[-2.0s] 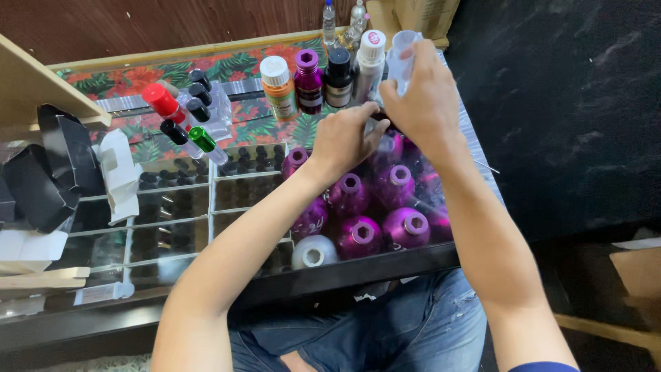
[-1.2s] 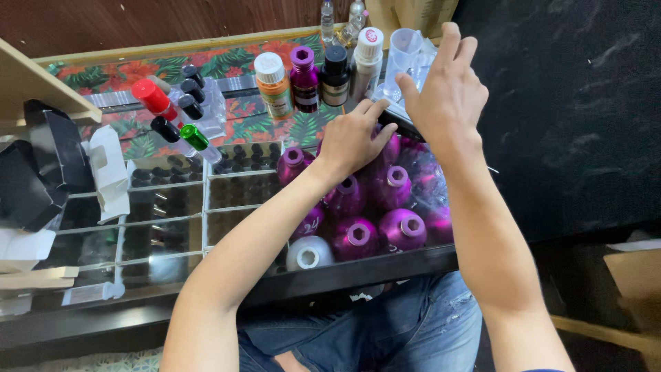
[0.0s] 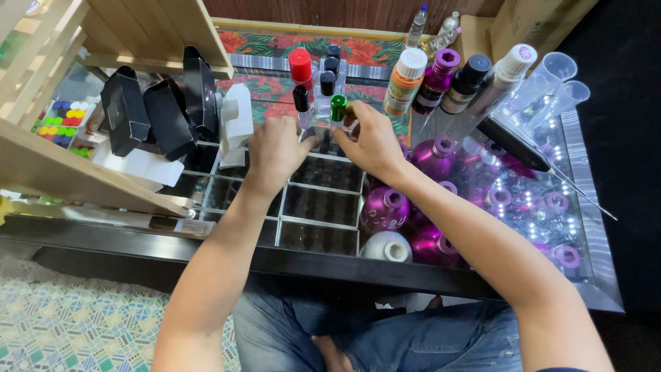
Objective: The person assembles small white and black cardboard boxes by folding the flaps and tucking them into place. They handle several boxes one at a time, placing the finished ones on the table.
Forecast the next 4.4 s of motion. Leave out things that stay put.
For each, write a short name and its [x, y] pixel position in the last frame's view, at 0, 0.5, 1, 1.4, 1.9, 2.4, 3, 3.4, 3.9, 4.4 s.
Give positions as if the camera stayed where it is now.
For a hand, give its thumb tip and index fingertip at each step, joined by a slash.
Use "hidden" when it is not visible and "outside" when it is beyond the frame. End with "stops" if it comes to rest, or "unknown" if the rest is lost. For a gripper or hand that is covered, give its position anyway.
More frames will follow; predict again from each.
white cardboard box with window: [236, 124] [236, 124] [236, 124] [234, 105] [353, 178] [421, 167] [416, 150] [421, 139] [422, 136] [408, 139]
clear vial with black cap: [303, 106] [333, 116] [346, 112] stops
clear vial with green cap: [338, 112] [360, 103] stops
left hand: [315, 139]/[299, 139] [341, 133]/[328, 124] [313, 126]/[302, 125] [245, 98]/[243, 100] [350, 148]/[346, 138] [422, 185]/[410, 140] [415, 156]/[407, 134] [421, 147]/[408, 112] [419, 129]/[414, 114] [403, 109]/[428, 103]
right hand: [335, 131]/[341, 115] [358, 117]/[369, 106] [316, 148]/[319, 135] [241, 144]/[250, 105] [368, 157]/[347, 146] [436, 142]/[419, 127] [446, 123]/[435, 112] [440, 117]/[438, 111] [427, 127]/[427, 125] [423, 132]/[434, 112]

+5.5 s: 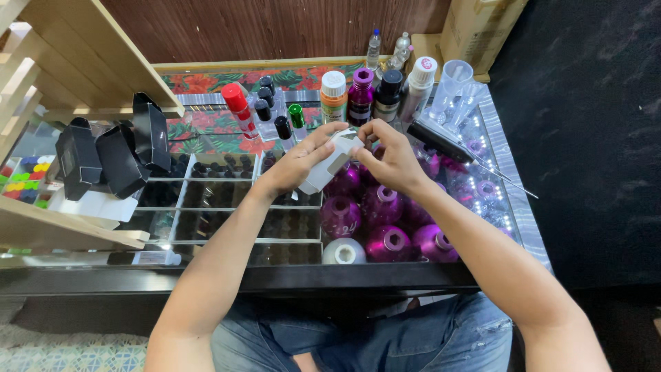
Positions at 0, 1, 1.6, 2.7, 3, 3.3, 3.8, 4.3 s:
left hand: [334, 144]/[348, 127] [337, 151]/[346, 136] [339, 153]/[344, 133] [335, 172]/[342, 141] [334, 174]/[342, 143] [334, 173]/[342, 142] [333, 162]/[336, 134] [337, 174]/[342, 142]
right hand: [357, 146]/[356, 139] [354, 145]/[355, 139] [348, 149]/[349, 151] [348, 157]/[340, 152] [347, 158]/[342, 156] [348, 157]/[342, 157] [345, 151]/[349, 142] [346, 156]/[342, 154]

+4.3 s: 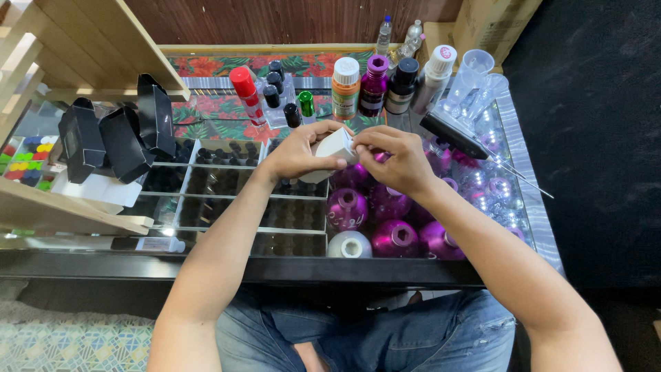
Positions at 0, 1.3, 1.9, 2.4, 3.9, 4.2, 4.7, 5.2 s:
white cardboard box with window: [330, 153] [332, 153] [332, 150] [331, 151] [342, 146] [343, 146] [348, 150] [333, 152]
left hand: [347, 164]/[352, 132] [350, 166]/[355, 133] [350, 164]/[349, 126] [349, 167]/[346, 133] [345, 164]/[333, 136] [347, 164]/[336, 134] [357, 169]/[340, 134] [299, 122]/[289, 107]
right hand: [357, 146]/[353, 145] [357, 149]/[354, 148] [354, 149]/[352, 141] [356, 156]/[349, 148] [364, 151]/[369, 133] [359, 152]/[369, 150] [369, 144]/[358, 138] [359, 156]/[356, 148]

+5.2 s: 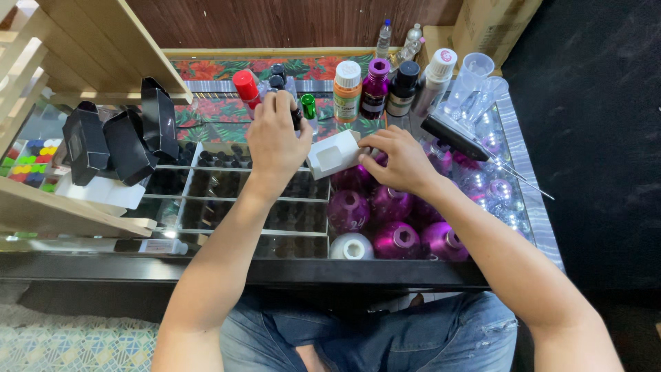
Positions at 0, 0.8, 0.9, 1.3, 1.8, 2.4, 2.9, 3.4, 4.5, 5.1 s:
white cardboard box with window: [336, 154] [335, 167] [337, 169] [344, 169] [351, 177] [349, 146] [350, 147] [357, 139] stops
clear vial with black cap: [296, 121] [309, 134] [314, 136] [336, 133] [366, 133] [396, 110] [379, 123] [375, 127] [358, 141] [363, 136]
left hand: [302, 125]/[292, 110] [315, 147]/[304, 125] [323, 149]/[308, 130] [346, 142]/[331, 123] [369, 185]/[355, 109] [352, 165]/[351, 130] [355, 171]/[364, 118] [365, 159]/[371, 112] [343, 132]/[363, 114] [352, 142]/[363, 127]
right hand: [362, 158]/[358, 150] [360, 156]/[360, 155] [358, 155]/[359, 150] [353, 156]/[358, 129] [364, 145]/[363, 110] [396, 115]/[420, 78] [371, 131]/[399, 100] [369, 136]/[389, 112] [371, 142]/[354, 131] [378, 124]/[383, 100]

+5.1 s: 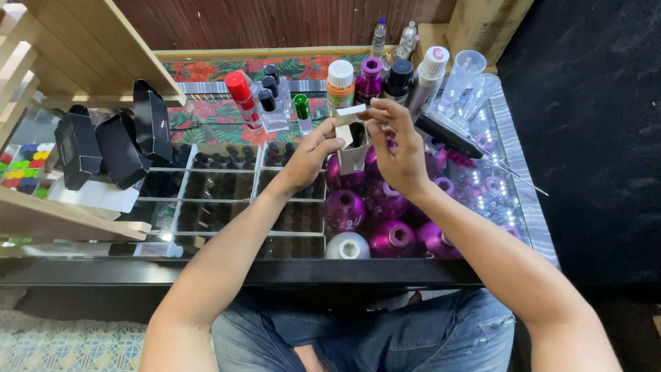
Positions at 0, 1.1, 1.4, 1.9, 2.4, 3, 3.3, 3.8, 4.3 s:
white cardboard box with window: [351, 143] [351, 151] [352, 149] [351, 147] [351, 140] [380, 115] [386, 112] stops
left hand: [345, 141]/[356, 126] [346, 145]/[346, 136] [346, 147]/[345, 144] [351, 148]/[340, 144] [352, 143]/[345, 141] [359, 164]/[361, 128] [358, 169]/[361, 151] [357, 169]/[360, 154] [306, 176]/[299, 163]
right hand: [371, 123]/[374, 99] [360, 142]/[356, 132] [361, 143]/[358, 136] [354, 148]/[355, 140] [353, 144]/[358, 133] [377, 124]/[385, 96] [384, 123]/[389, 96] [379, 115]/[393, 94] [307, 172]/[305, 160]

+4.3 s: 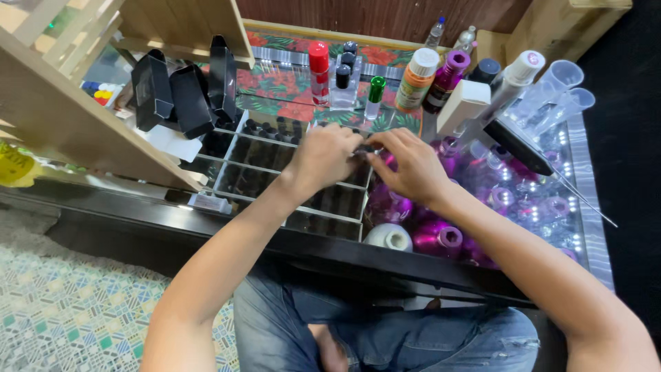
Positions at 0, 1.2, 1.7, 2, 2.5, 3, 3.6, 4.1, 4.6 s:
black cardboard box with window: [222, 80] [320, 154] [416, 158] [409, 145] [412, 138] [406, 141] [413, 127] [408, 133] [408, 139]
left hand: [359, 161]/[354, 148] [324, 132]/[322, 131] [399, 181]/[416, 140] [393, 153]/[401, 133] [398, 131]/[394, 125] [384, 101]/[367, 128] [411, 149]/[406, 119] [407, 118]/[417, 102] [411, 132]/[416, 100]
right hand: [368, 157]/[369, 145] [322, 152]/[313, 135] [434, 154]/[426, 135] [452, 129]/[428, 127] [438, 129]/[439, 140] [418, 157]/[428, 119] [408, 161]/[423, 125] [431, 144]/[441, 106] [443, 132]/[434, 117]

